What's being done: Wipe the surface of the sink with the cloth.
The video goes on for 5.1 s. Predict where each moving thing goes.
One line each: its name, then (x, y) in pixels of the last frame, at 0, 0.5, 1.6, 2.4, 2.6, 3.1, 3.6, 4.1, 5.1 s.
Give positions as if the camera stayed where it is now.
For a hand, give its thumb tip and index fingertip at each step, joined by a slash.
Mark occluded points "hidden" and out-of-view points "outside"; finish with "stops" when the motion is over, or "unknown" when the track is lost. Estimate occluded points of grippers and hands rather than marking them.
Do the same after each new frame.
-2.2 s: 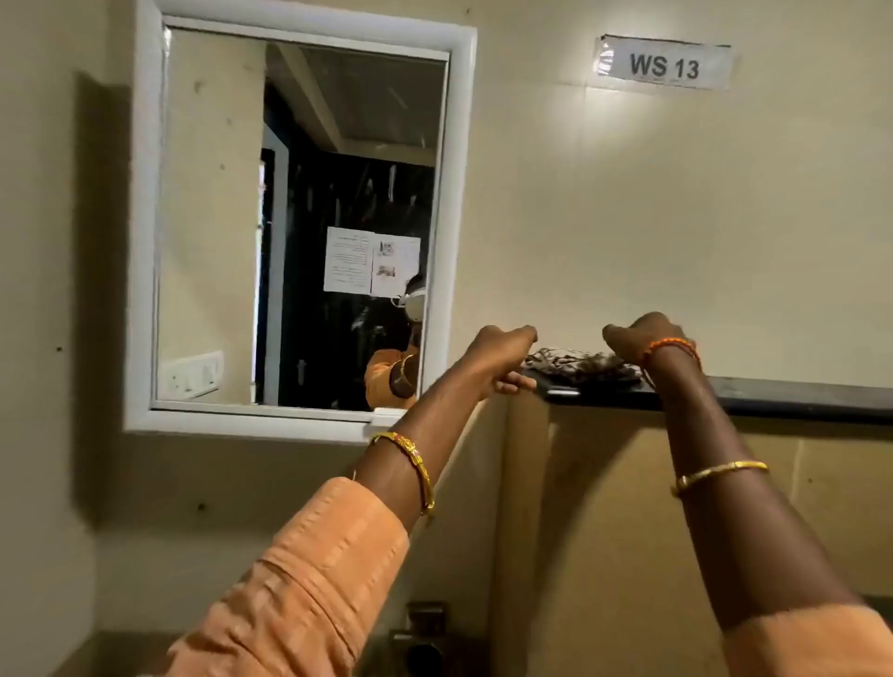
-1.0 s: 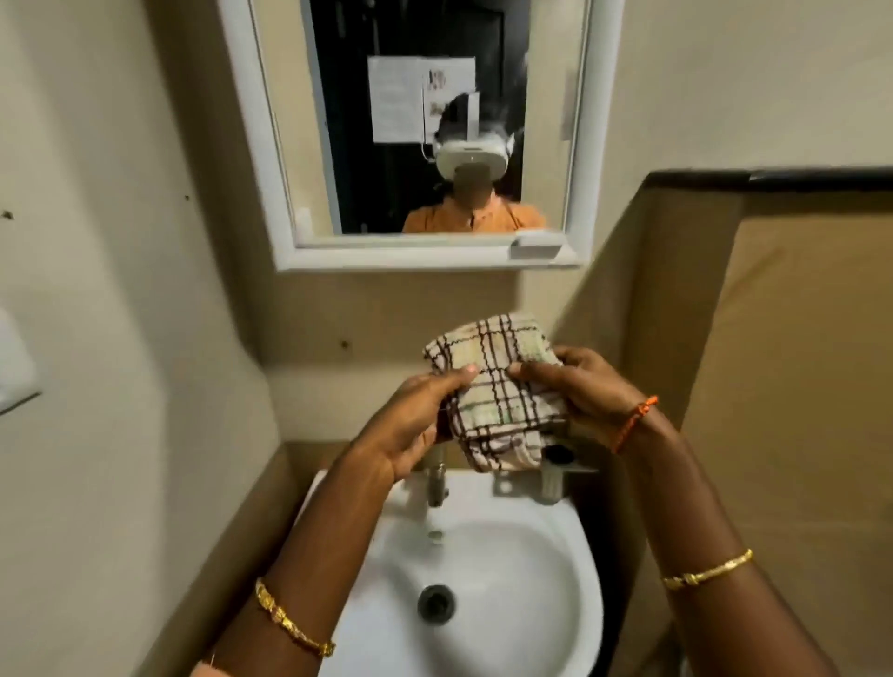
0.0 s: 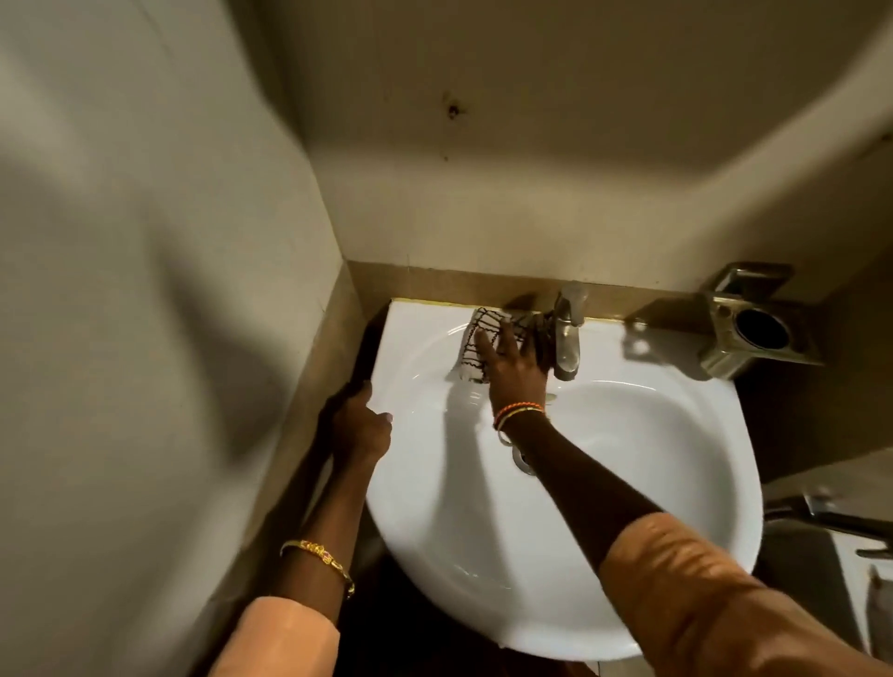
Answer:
checkered cloth: (502, 342) (501, 339) (454, 324) (419, 327) (420, 321) (392, 415) (375, 484) (369, 447) (462, 354)
left hand: (385, 417)/(367, 385) (389, 416)/(373, 385) (390, 421)/(366, 391) (392, 419)/(341, 393) (391, 418)/(346, 399) (377, 477)/(378, 451) (306, 455)/(356, 455) (307, 465)/(354, 468) (373, 454)/(359, 423)
right hand: (510, 395)/(486, 362) (506, 358)/(484, 323) (436, 335)/(429, 305) (413, 348)/(383, 314) (418, 343)/(384, 311) (390, 438)/(356, 397) (358, 525)/(344, 480) (342, 503)/(341, 439) (439, 383)/(440, 338)

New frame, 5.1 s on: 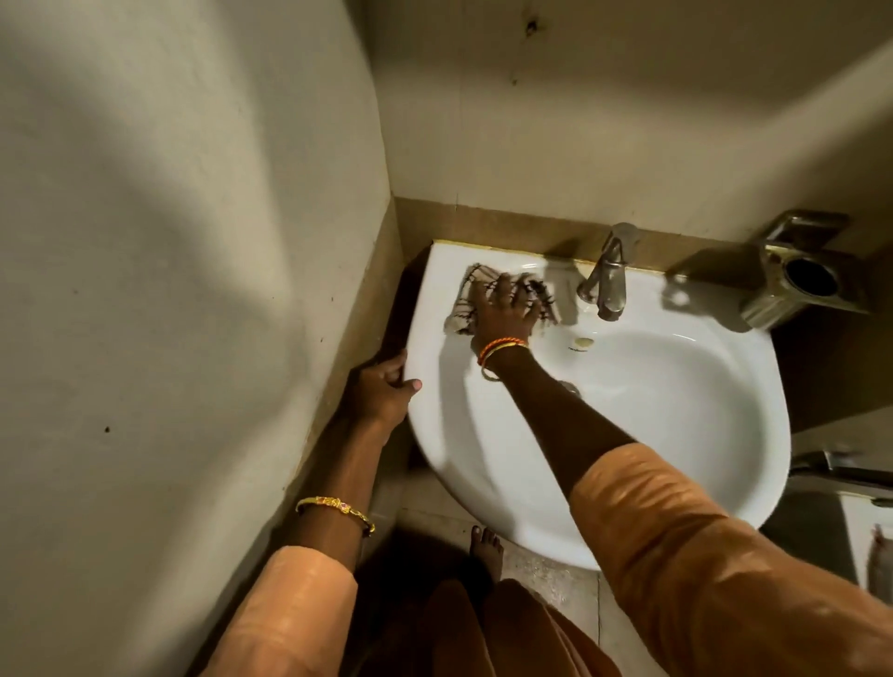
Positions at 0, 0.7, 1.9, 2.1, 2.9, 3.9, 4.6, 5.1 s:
checkered cloth: (502, 297) (469, 489) (554, 546) (654, 559) (768, 486) (776, 494) (781, 378) (710, 297)
left hand: (418, 384)/(402, 356) (419, 421)/(410, 397) (489, 513)/(486, 494) (478, 529)/(482, 498) (570, 595)/(550, 537) (735, 563)/(699, 527) (729, 568)/(688, 507) (728, 571)/(688, 509)
right hand: (480, 323)/(483, 279) (489, 500)/(458, 496) (552, 588)/(540, 576) (654, 594)/(640, 592) (772, 504)/(748, 470) (717, 508)/(743, 461) (781, 429)/(768, 392) (711, 357)/(690, 321)

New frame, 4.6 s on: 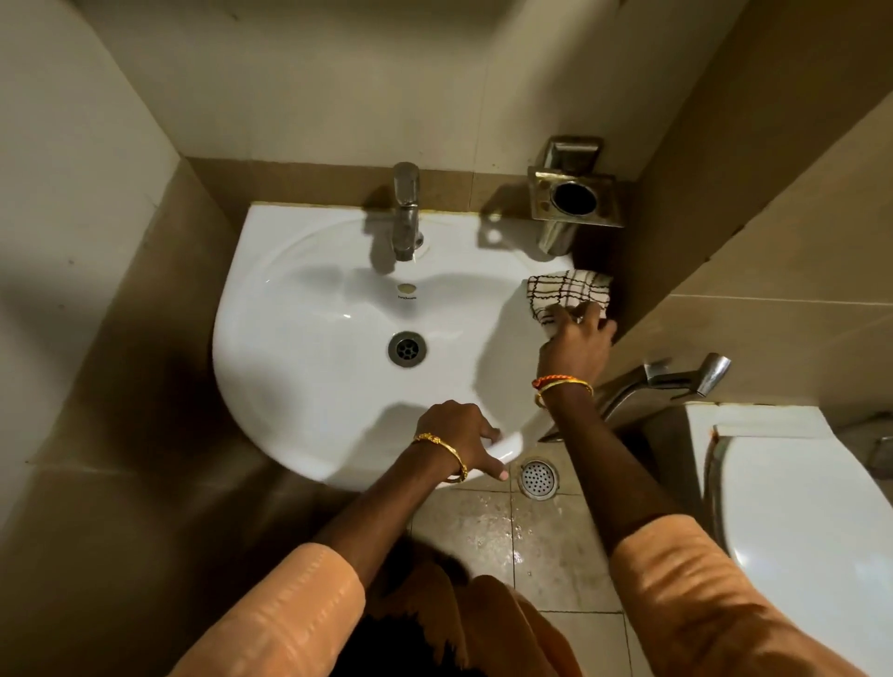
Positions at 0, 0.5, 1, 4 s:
checkered cloth: (568, 297) (512, 231) (469, 220) (325, 273)
left hand: (512, 470)/(493, 425) (511, 474)/(496, 428) (465, 423)/(456, 400) (212, 314)/(211, 299)
right hand: (570, 344)/(561, 312) (518, 287)/(501, 256) (477, 268)/(469, 244) (306, 295)/(333, 263)

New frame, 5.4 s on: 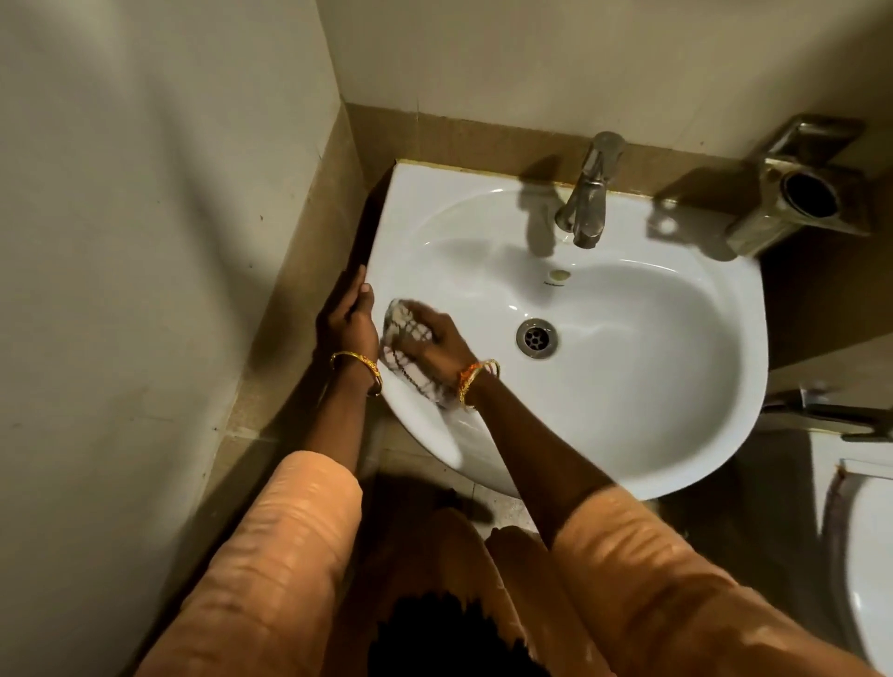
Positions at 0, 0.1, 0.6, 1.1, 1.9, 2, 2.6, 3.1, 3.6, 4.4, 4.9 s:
checkered cloth: (414, 352) (432, 382) (499, 363) (493, 303) (441, 361) (464, 402) (501, 442) (489, 406) (570, 413) (666, 406) (700, 343)
left hand: (369, 291)/(363, 272) (371, 289)/(367, 272) (378, 309)/(354, 284) (381, 310)/(354, 283) (380, 308)/(357, 283) (379, 308)/(356, 283) (381, 309)/(358, 285) (392, 365)/(354, 346) (408, 397)/(366, 386) (415, 406)/(370, 394) (390, 336)/(350, 336)
right hand: (388, 340)/(398, 311) (403, 380)/(404, 355) (490, 357)/(490, 335) (460, 310)/(467, 283) (438, 376)/(424, 355) (468, 418)/(440, 395) (512, 442)/(479, 437) (470, 413)/(461, 382) (510, 408)/(521, 390) (628, 403)/(631, 370) (676, 367)/(659, 331)

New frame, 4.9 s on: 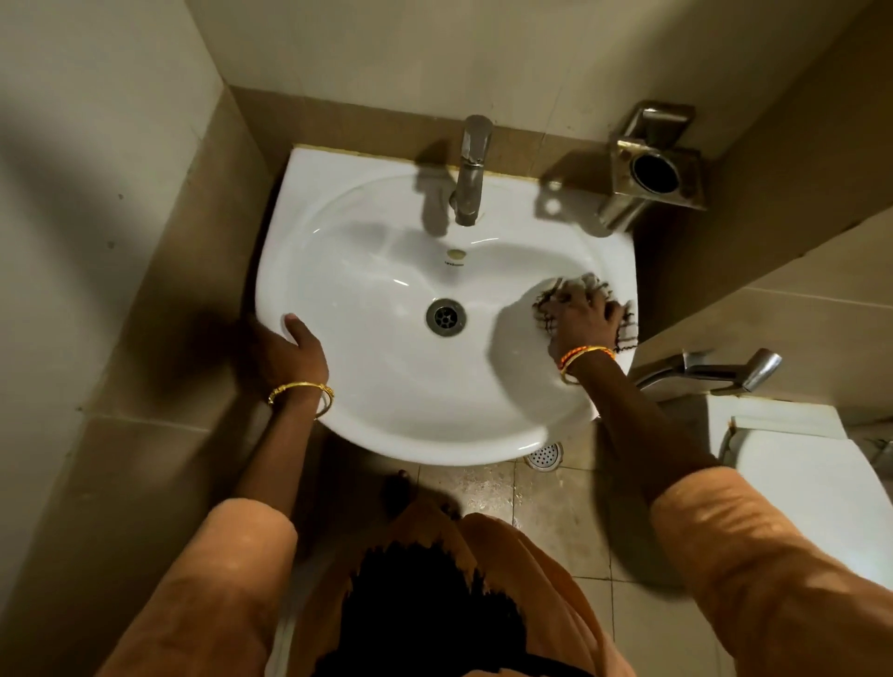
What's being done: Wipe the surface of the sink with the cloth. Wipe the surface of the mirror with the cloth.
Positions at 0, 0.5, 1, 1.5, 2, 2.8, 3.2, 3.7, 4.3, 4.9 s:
checkered cloth: (583, 313) (502, 258) (500, 324) (446, 313) (467, 316) (468, 357) (474, 303) (486, 274) (513, 214) hidden
left hand: (285, 317)/(248, 320) (287, 310)/(249, 317) (282, 309)/(243, 313) (278, 310)/(234, 309) (278, 310)/(234, 307) (283, 314)/(245, 314) (283, 316)/(249, 316) (281, 318)/(243, 314) (270, 152)/(229, 127) unknown
right hand: (563, 336)/(549, 304) (499, 298)/(488, 256) (478, 346)/(488, 311) (429, 326)/(440, 294) (444, 338)/(443, 300) (433, 367)/(428, 350) (483, 306)/(502, 281) unknown

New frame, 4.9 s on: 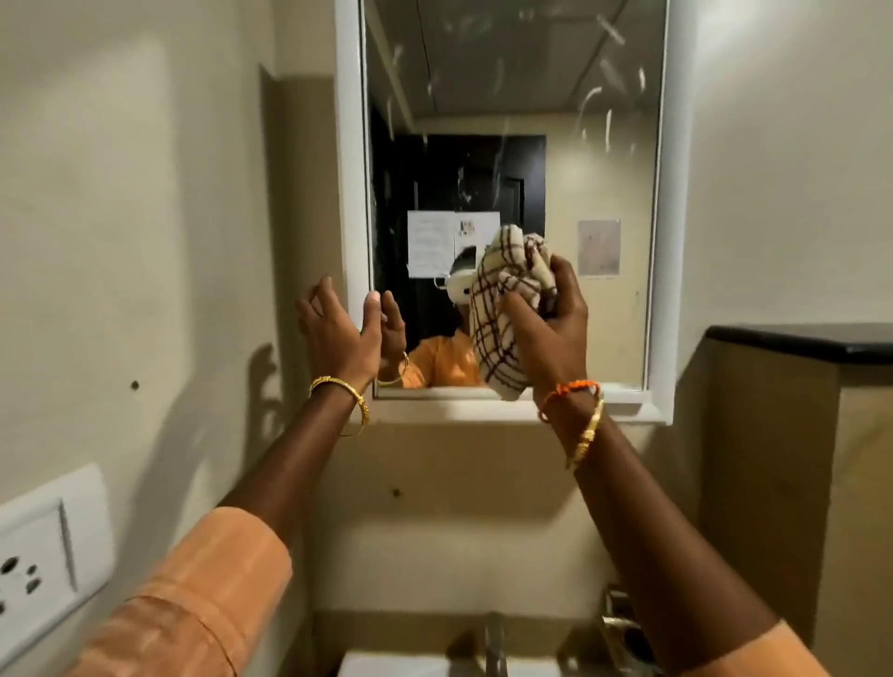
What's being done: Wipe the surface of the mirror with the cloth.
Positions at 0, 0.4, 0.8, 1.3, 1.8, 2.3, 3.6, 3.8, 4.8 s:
checkered cloth: (509, 307) (446, 29) (419, 25) (421, 50) (423, 63) (571, 39) (423, 89) (428, 182) (627, 47)
left hand: (373, 294)/(327, 280) (372, 220)/(359, 226) (357, 232)/(349, 220) (358, 235)/(352, 218) (363, 230)/(347, 219) (358, 247)/(353, 237) (350, 180)/(358, 196) (328, 171)/(361, 195) (361, 211)/(342, 186)
right hand: (502, 295)/(519, 257) (437, 37)/outside (386, 66)/outside (386, 80)/(356, 18) (363, 88)/(360, 40) (512, 29)/outside (372, 103)/(359, 80) (382, 220)/(364, 189) (580, 50)/(579, 1)

